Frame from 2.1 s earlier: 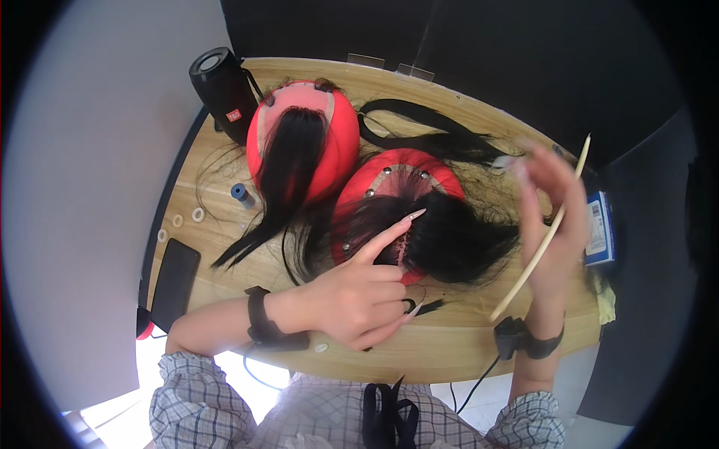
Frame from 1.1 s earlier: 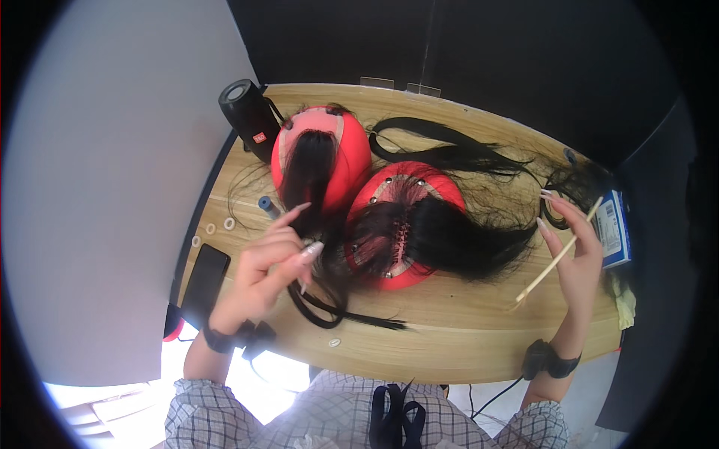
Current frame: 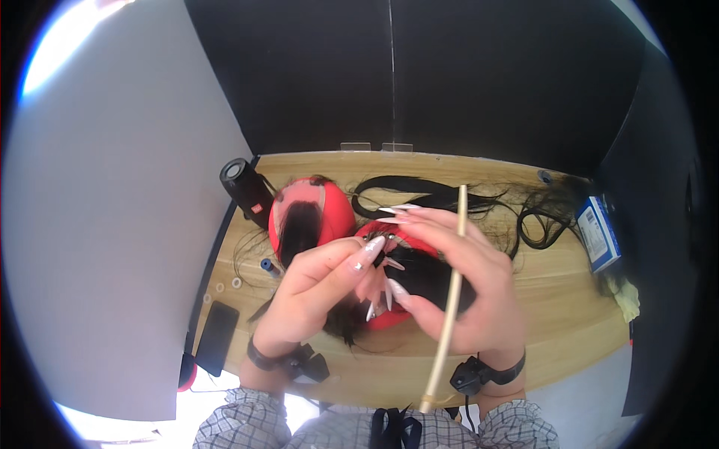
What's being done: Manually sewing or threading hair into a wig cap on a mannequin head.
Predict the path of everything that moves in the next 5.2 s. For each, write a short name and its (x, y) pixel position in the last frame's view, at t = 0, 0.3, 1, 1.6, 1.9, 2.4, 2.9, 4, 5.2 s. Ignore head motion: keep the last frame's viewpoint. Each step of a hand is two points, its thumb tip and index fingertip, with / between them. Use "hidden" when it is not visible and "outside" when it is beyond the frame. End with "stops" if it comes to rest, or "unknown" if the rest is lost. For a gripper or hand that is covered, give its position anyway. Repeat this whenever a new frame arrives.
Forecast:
wooden ventilating needle: (454, 294) (445, 300) (487, 291) (435, 297) (422, 289) (467, 284) (545, 277) (480, 308) (479, 299)
small bundle of black hair: (373, 256) (382, 261) (351, 253) (371, 249) (375, 249) (322, 313) (341, 314) (372, 316) (374, 321)
left hand: (358, 258)/(376, 284) (376, 256)/(391, 280) (337, 251)/(337, 291) (369, 262)/(366, 294) (376, 264)/(368, 295) (295, 264)/(312, 309) (357, 264)/(355, 304) (369, 271)/(364, 303) (379, 284)/(387, 300)
right hand: (411, 294)/(412, 229) (405, 285)/(396, 245) (451, 265)/(446, 253) (395, 288)/(392, 238) (398, 272)/(392, 243) (448, 253)/(445, 243) (510, 241)/(521, 199) (433, 298)/(449, 269) (427, 276)/(440, 278)

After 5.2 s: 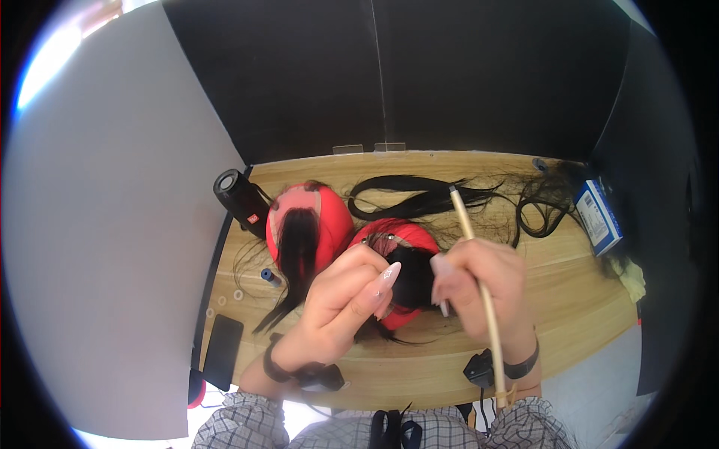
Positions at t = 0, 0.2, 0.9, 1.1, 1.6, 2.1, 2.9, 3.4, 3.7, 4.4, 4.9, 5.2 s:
wooden ventilating needle: (485, 292) (457, 313) (434, 301) (447, 298) (423, 306) (492, 287) (580, 238) (522, 277) (504, 283) (459, 303) (454, 304) (464, 295)
small bundle of black hair: (380, 323) (383, 322) (380, 319) (380, 319) (383, 328) (380, 337) (387, 291) (379, 333) (382, 334) (387, 336) stops
left hand: (382, 285)/(391, 301) (381, 279)/(379, 307) (383, 275)/(387, 290) (383, 274)/(385, 295) (391, 285)/(405, 277) (389, 284)/(391, 310) (361, 263)/(357, 308) (368, 273)/(374, 318) (375, 273)/(370, 313) (395, 293)/(412, 286) (398, 300)/(412, 283) (399, 299)/(411, 288)
right hand: (430, 273)/(444, 274) (404, 302)/(418, 288) (405, 290)/(405, 285) (411, 285)/(412, 282) (373, 290)/(399, 290) (453, 251)/(452, 262) (565, 194)/(566, 213) (485, 232)/(473, 233) (466, 237)/(452, 244) (407, 264)/(408, 286) (400, 277)/(406, 291) (412, 271)/(416, 291)

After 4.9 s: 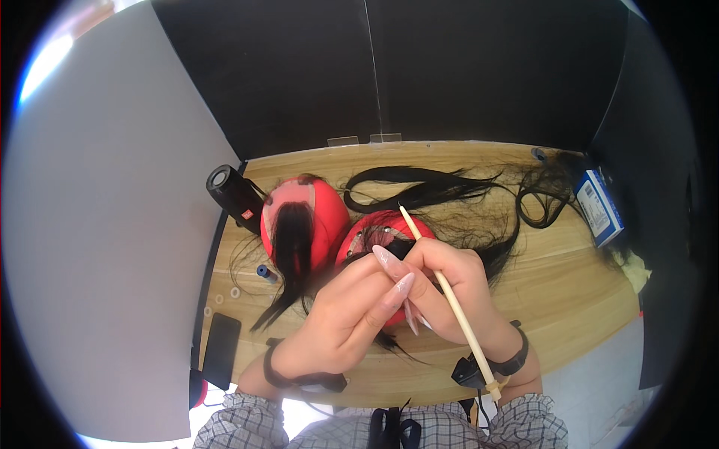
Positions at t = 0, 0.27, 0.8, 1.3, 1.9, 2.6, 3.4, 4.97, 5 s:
wooden ventilating needle: (453, 300) (463, 291) (555, 249) (615, 230) (470, 293) (451, 302) (451, 302) (442, 245) (443, 245)
small bundle of black hair: (384, 337) (385, 336) (382, 330) (380, 281) (389, 295) (406, 289) (378, 330) (398, 331) (398, 330)
left hand: (393, 296)/(408, 278) (394, 295)/(407, 283) (381, 279)/(391, 301) (333, 257)/(335, 309) (366, 275)/(360, 311) (343, 272)/(340, 319) (381, 278)/(386, 304) (395, 332)/(375, 333) (395, 332)/(375, 334)
right hand: (395, 273)/(402, 287) (407, 266)/(413, 287) (525, 199)/(510, 215) (586, 173)/(583, 207) (425, 285)/(424, 225) (428, 292)/(426, 271) (407, 298)/(396, 250) (399, 254)/(398, 260) (400, 254)/(399, 260)

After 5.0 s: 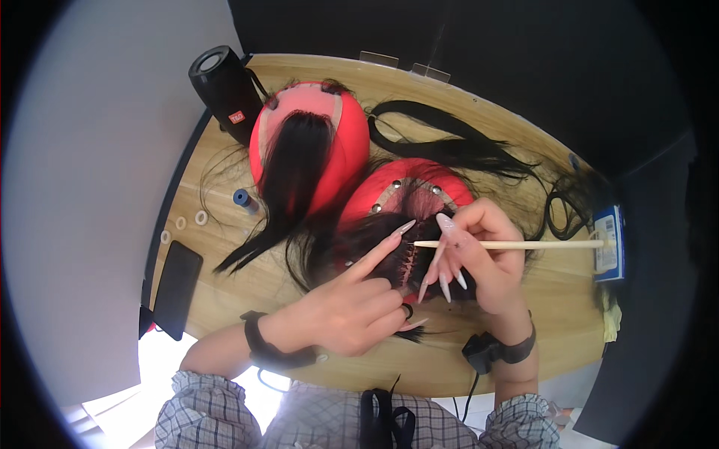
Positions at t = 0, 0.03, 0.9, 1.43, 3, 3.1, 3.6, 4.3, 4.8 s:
wooden ventilating needle: (511, 245) (513, 245) (517, 231) (519, 231) (521, 242) (519, 241) (512, 230) (513, 212) (503, 196)
small bundle of black hair: (404, 319) (405, 317) (410, 319) (406, 320) (405, 321) (406, 322) (405, 321) (392, 325) (388, 327)
left hand: (399, 318)/(377, 316) (399, 318)/(377, 316) (387, 321)/(371, 325) (387, 323)/(368, 327) (381, 324)/(370, 327) (380, 323)/(370, 326) (382, 323)/(368, 326) (391, 329)/(365, 328) (380, 290)/(381, 291)
right hand: (452, 235)/(444, 240) (453, 235)/(446, 241) (442, 248)/(439, 246) (439, 246)/(439, 251) (437, 250)/(441, 256) (439, 251)/(443, 257) (439, 244)/(439, 252) (434, 243)/(443, 251) (424, 249)/(421, 245)

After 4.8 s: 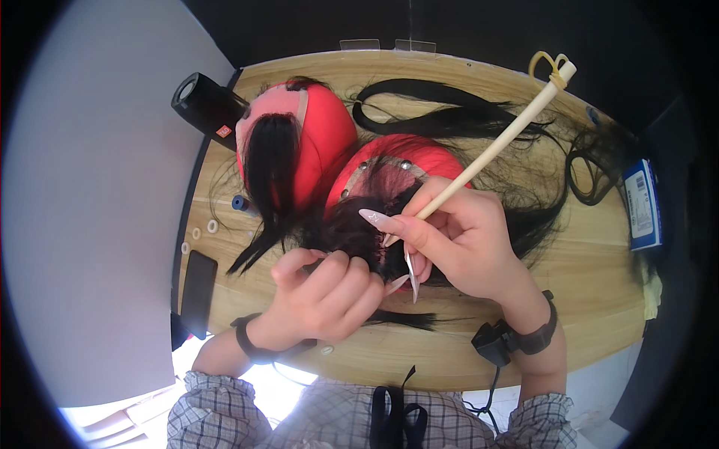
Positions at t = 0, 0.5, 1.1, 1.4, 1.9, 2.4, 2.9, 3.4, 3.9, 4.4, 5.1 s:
wooden ventilating needle: (483, 159) (479, 152) (472, 149) (471, 148) (477, 156) (480, 160) (485, 188) (485, 179) (485, 168) (487, 164) (554, 189)
small bundle of black hair: (377, 317) (362, 315) (389, 311) (398, 321) (404, 316) (404, 318) (401, 321) (401, 320) (400, 321) (400, 320) (375, 322)
left hand: (370, 278)/(366, 279) (361, 268)/(362, 267) (381, 305)/(367, 313) (397, 322)/(369, 330) (400, 319)/(382, 323) (399, 323)/(381, 326) (396, 327)/(378, 326) (395, 331)/(374, 328) (395, 331)/(374, 328) (397, 328)/(379, 326) (379, 316)/(356, 325)
right hand: (394, 231)/(393, 227) (392, 225)/(398, 230) (398, 209)/(403, 225) (397, 210)/(400, 221) (406, 211)/(401, 218) (408, 208)/(403, 213) (409, 224)/(412, 234) (410, 220)/(413, 238) (407, 222)/(413, 231) (401, 222)/(422, 230) (444, 208)/(436, 199)

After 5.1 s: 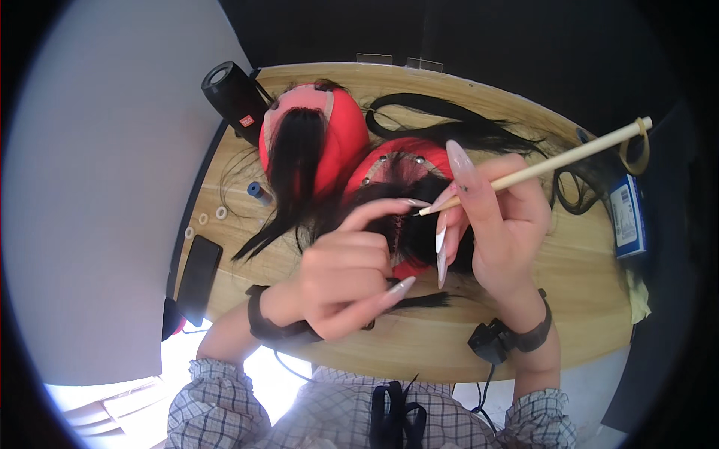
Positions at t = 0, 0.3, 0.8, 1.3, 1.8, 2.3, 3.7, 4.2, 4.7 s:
wooden ventilating needle: (541, 167) (573, 169) (669, 223) (460, 249) (501, 232) (537, 110) (501, 206) (502, 207) (507, 210)
small bundle of black hair: (391, 294) (353, 302) (343, 295) (342, 300) (373, 248) (211, 252) (393, 291) (389, 294) (390, 297)
left hand: (395, 288)/(372, 297) (391, 262)/(359, 275) (394, 244)/(383, 260) (384, 263)/(350, 262) (368, 278)/(338, 282) (156, 174)/(225, 87) (389, 296)/(360, 299) (385, 297)/(355, 300) (378, 302)/(362, 303)
right hand: (460, 181)/(452, 175) (542, 163)/(509, 168) (645, 159)/(628, 118) (403, 217)/(395, 206) (425, 204)/(400, 202) (503, 82)/(483, 82) (427, 223)/(431, 223) (432, 222)/(434, 227) (438, 225)/(432, 224)

